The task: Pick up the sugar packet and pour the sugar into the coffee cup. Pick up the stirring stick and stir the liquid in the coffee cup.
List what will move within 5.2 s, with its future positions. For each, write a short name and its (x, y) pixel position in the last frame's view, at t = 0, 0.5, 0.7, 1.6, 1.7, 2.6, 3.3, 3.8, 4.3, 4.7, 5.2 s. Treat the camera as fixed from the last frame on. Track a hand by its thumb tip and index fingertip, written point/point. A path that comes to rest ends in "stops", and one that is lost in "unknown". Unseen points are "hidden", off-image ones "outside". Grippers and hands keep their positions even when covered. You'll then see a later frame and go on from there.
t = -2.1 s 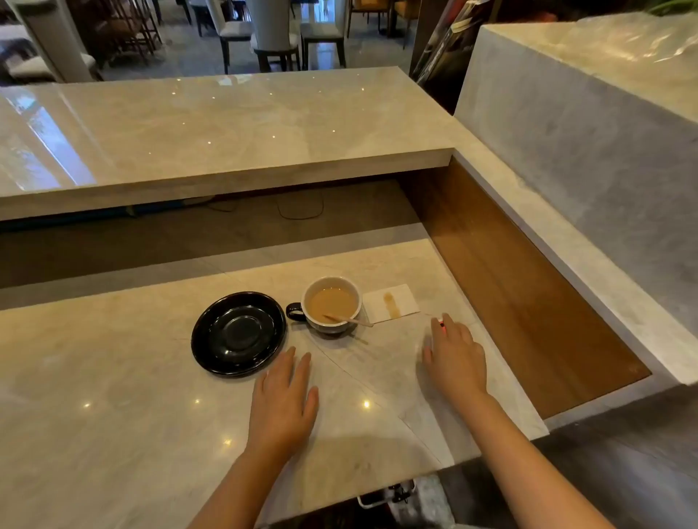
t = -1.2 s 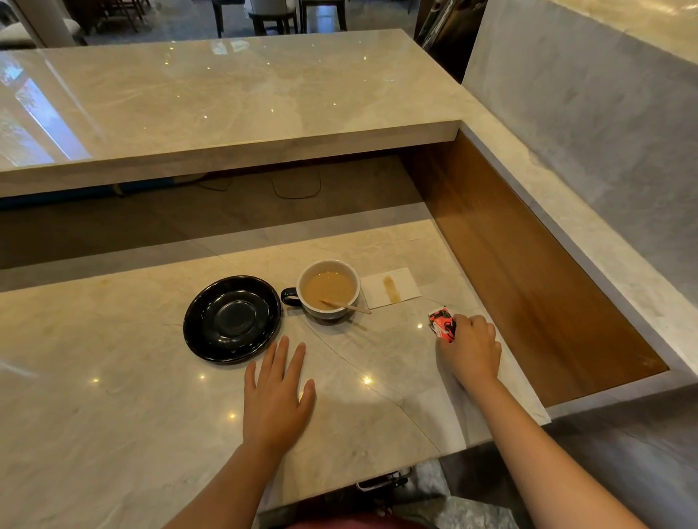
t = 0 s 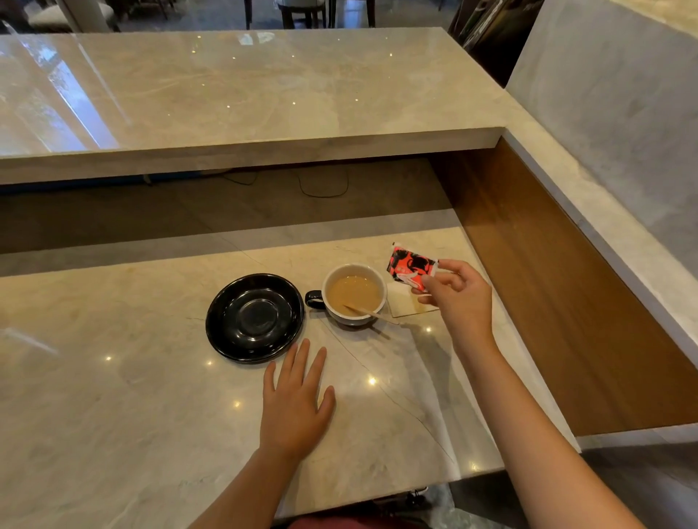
red and black sugar packet: (411, 268) (362, 262) (359, 266) (381, 262) (392, 266) (472, 336) stops
wooden stirring stick: (371, 314) (371, 314) (371, 314) (371, 314) (371, 314) (371, 314) (371, 314) (371, 314) (364, 293) (379, 279) (366, 302)
right hand: (421, 276)/(428, 264) (382, 259)/(380, 255) (381, 260)/(378, 257) (399, 264)/(399, 268) (407, 271)/(408, 271) (476, 343)/(487, 335) (470, 342)/(474, 336) (384, 327)/(381, 306) (372, 293)/(369, 283) (391, 275)/(385, 274) (384, 297)/(375, 293)

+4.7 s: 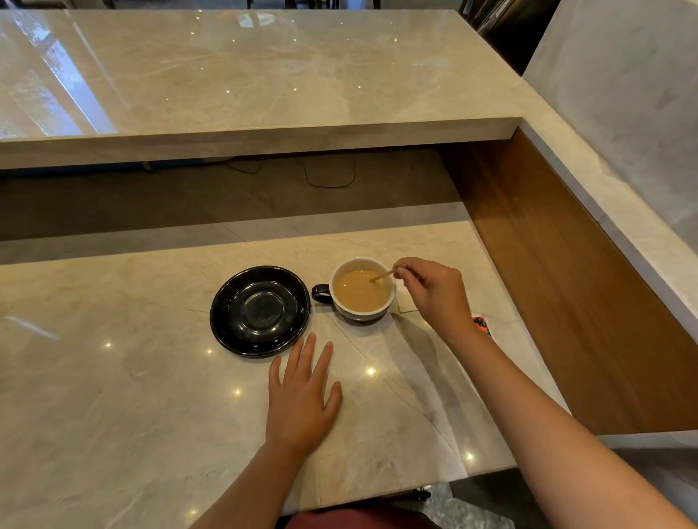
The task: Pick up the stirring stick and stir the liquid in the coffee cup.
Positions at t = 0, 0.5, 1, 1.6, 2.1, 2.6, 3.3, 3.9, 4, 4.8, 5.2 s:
wooden stirring stick: (388, 274) (375, 297) (388, 276) (372, 296) (392, 283) (376, 306) (394, 294) (367, 300) (373, 295) (386, 306) (416, 297)
right hand: (402, 270)/(395, 269) (394, 293)/(385, 288) (402, 275)/(393, 273) (389, 296)/(380, 291) (412, 285)/(403, 281) (394, 307)/(383, 302) (407, 298)/(400, 295) (380, 303)/(372, 293) (379, 296)/(373, 287) (404, 302)/(393, 303) (454, 295)/(443, 294)

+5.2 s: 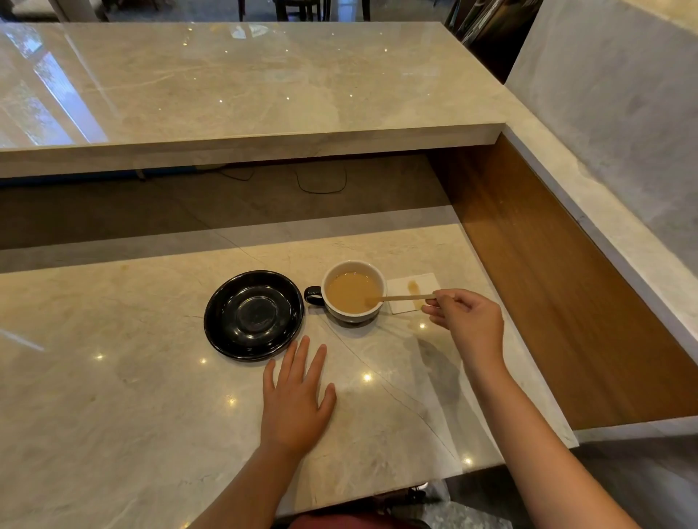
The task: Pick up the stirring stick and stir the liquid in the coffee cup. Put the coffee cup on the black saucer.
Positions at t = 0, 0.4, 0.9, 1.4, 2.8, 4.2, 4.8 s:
wooden stirring stick: (407, 298) (443, 279) (426, 307) (421, 309) stops
black and white coffee cup: (352, 292) (352, 292) (352, 292) (352, 292) (348, 293) (247, 299) (248, 302)
right hand: (443, 295)/(432, 294) (470, 285)/(464, 276) (447, 340)/(440, 328) (442, 369)/(434, 346) (340, 321)/(332, 263) (237, 331)/(231, 271) (247, 335)/(237, 271)

